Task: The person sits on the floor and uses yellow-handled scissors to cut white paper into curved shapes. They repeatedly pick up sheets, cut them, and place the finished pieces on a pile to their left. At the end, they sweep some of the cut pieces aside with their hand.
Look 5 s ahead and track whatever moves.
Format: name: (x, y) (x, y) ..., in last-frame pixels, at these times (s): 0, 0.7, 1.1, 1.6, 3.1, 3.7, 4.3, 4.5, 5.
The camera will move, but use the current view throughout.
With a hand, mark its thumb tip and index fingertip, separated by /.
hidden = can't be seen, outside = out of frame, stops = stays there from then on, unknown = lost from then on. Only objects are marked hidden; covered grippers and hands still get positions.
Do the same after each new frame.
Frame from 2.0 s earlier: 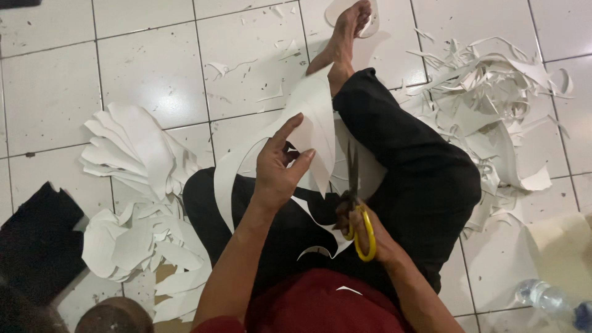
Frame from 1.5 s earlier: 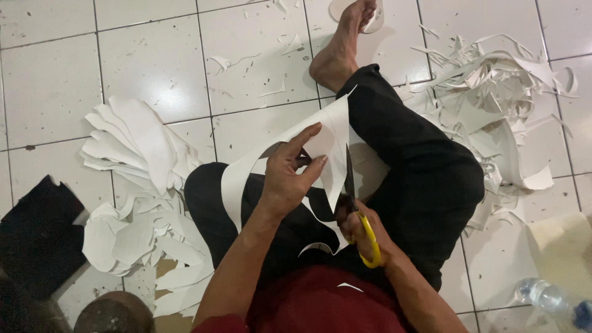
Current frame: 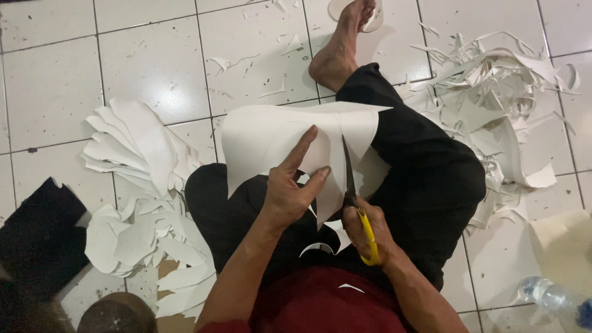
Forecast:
white paper sheet: (310, 139) (315, 134) (310, 125) (335, 122) (339, 142) (320, 144) (321, 153) (316, 151) (312, 160)
left hand: (324, 169)/(313, 127) (335, 182)/(335, 145) (313, 157)/(306, 126) (326, 177)/(322, 147) (313, 164)/(316, 139) (294, 156)/(295, 140) (303, 169)/(304, 148) (298, 168)/(303, 147) (303, 184)/(315, 166)
right hand: (346, 208)/(343, 223) (345, 206)/(349, 207) (347, 208)/(337, 224) (353, 207)/(334, 217) (358, 203)/(334, 215) (351, 219)/(348, 231) (348, 215)/(348, 221) (350, 216)/(348, 224) (343, 216)/(343, 217)

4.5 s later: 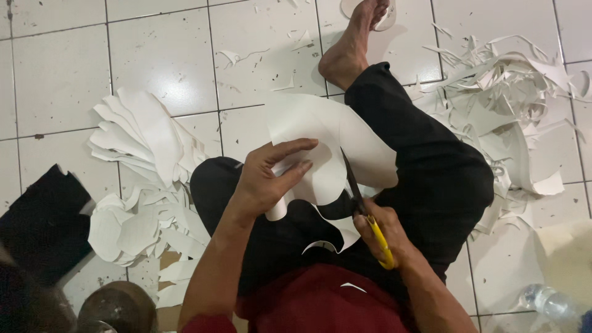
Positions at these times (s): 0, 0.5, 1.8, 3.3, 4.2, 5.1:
yellow-handled scissors: (361, 205) (358, 203) (358, 201) (358, 218) (356, 204) (358, 200)
white paper sheet: (328, 148) (324, 157) (333, 161) (317, 141) (331, 146) (331, 148)
left hand: (310, 165)/(316, 144) (314, 181)/(327, 163) (332, 193)/(347, 172) (312, 131)/(293, 104) (337, 155)/(327, 129) (342, 162)/(332, 130)
right hand: (357, 215)/(354, 223) (351, 215)/(350, 217) (352, 206)/(346, 217) (355, 237)/(340, 228) (351, 211)/(340, 215) (354, 211)/(341, 214)

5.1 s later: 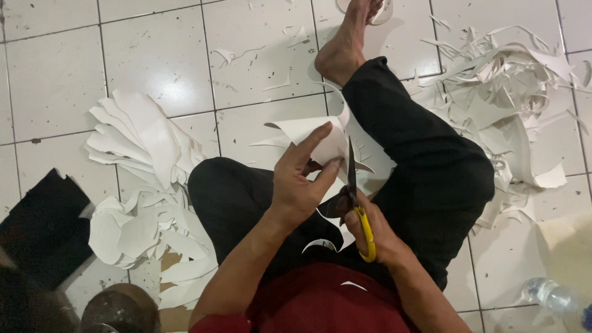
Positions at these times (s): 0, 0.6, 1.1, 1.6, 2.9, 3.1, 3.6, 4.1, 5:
yellow-handled scissors: (354, 198) (361, 201) (362, 203) (357, 207) (355, 205) (354, 206) (356, 206) (353, 212) (369, 214)
white paper sheet: (326, 146) (325, 146) (325, 151) (319, 139) (334, 145) (332, 145) (334, 145) (328, 150) (336, 173)
left hand: (337, 160)/(325, 127) (338, 164)/(327, 124) (333, 170)/(329, 128) (327, 164)/(323, 117) (330, 171)/(332, 122) (330, 170)/(331, 122) (328, 171)/(333, 122) (321, 158)/(322, 113) (326, 160)/(331, 125)
right hand: (350, 209)/(338, 212) (349, 209)/(345, 217) (356, 208)/(352, 220) (351, 218)/(345, 225) (348, 218)/(339, 217) (346, 219)/(339, 214) (346, 214)/(347, 221) (341, 223)/(344, 225) (362, 241)/(347, 231)

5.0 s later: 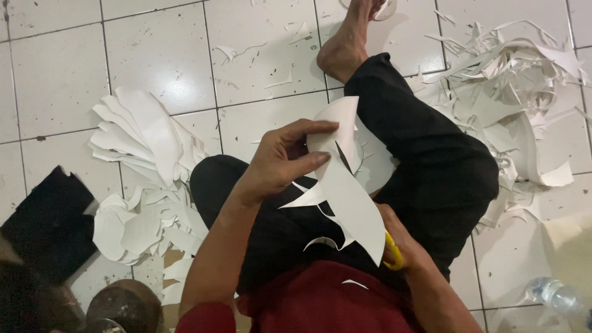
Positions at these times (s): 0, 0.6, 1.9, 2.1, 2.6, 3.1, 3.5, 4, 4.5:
white paper sheet: (338, 171) (345, 177) (342, 156) (345, 156) (344, 156) (348, 153) (347, 156) (344, 149) (346, 148)
left hand: (327, 158)/(332, 123) (335, 172)/(356, 127) (336, 168)/(351, 124) (338, 170)/(355, 125) (339, 170)/(356, 122) (345, 170)/(351, 122) (339, 158)/(345, 128) (338, 163)/(346, 118) (342, 162)/(348, 122)
right hand: (364, 239)/(349, 229) (369, 232)/(374, 205) (356, 220)/(350, 231) (356, 219)/(349, 232) (355, 214)/(350, 230) (365, 215)/(352, 231) (360, 214)/(363, 230) (358, 220)/(359, 230) (367, 217)/(356, 232)

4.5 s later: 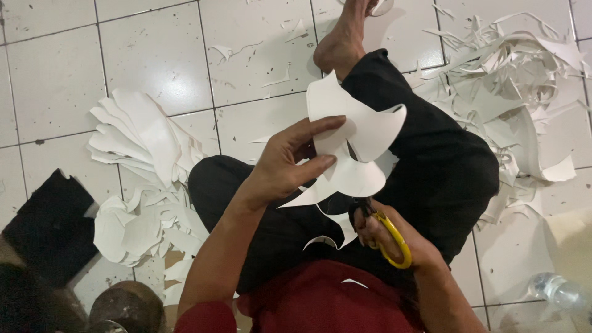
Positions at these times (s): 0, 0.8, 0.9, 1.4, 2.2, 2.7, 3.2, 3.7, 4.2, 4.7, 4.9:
yellow-handled scissors: (370, 209) (377, 208) (377, 209) (371, 209) (363, 210) (369, 210) (366, 211) (372, 203) (369, 205) (370, 192) (370, 192)
left hand: (337, 161)/(342, 121) (334, 164)/(353, 118) (332, 165)/(350, 116) (340, 168)/(337, 117) (330, 153)/(331, 129) (344, 168)/(335, 122) (333, 150)/(325, 115) (349, 168)/(342, 131) (331, 148)/(328, 125) (345, 160)/(343, 135) (345, 161)/(343, 133)
right hand: (364, 216)/(353, 232) (365, 211)/(357, 223) (365, 208)/(358, 223) (358, 210)/(356, 230) (351, 212)/(353, 223) (354, 203)/(345, 199) (349, 205)/(352, 230) (360, 195)/(350, 190) (358, 201)/(353, 205) (358, 198)/(354, 197) (360, 193)/(354, 207)

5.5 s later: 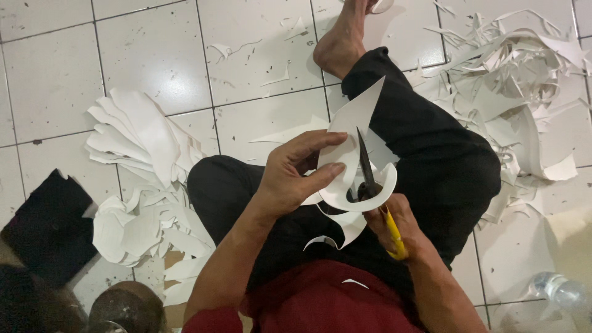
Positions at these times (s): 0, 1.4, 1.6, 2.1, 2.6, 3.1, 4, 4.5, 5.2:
yellow-handled scissors: (376, 194) (369, 197) (341, 222) (388, 184) (388, 168) (385, 167) (403, 158) (414, 160) (453, 152)
white paper sheet: (342, 159) (328, 172) (270, 165) (236, 194) (192, 177) (168, 242) stops
white paper piece with pointed corners: hidden hidden (330, 159) (330, 159) (330, 159) (330, 159) (348, 147) (346, 189) (381, 183)
left hand: (341, 167)/(343, 136) (324, 172)/(331, 143) (267, 160)/(262, 135) (224, 203)/(213, 191) (190, 197)/(201, 190) (223, 239)/(211, 217) (320, 164)/(334, 156) (307, 168)/(317, 160) (371, 224)/(359, 214)
right hand: (363, 199)/(364, 215) (358, 207)/(363, 215) (342, 238)/(346, 232) (377, 198)/(378, 203) (377, 178)/(377, 183) (371, 175)/(375, 184) (386, 163)/(381, 169) (375, 181)/(389, 172) (407, 171)/(422, 166)

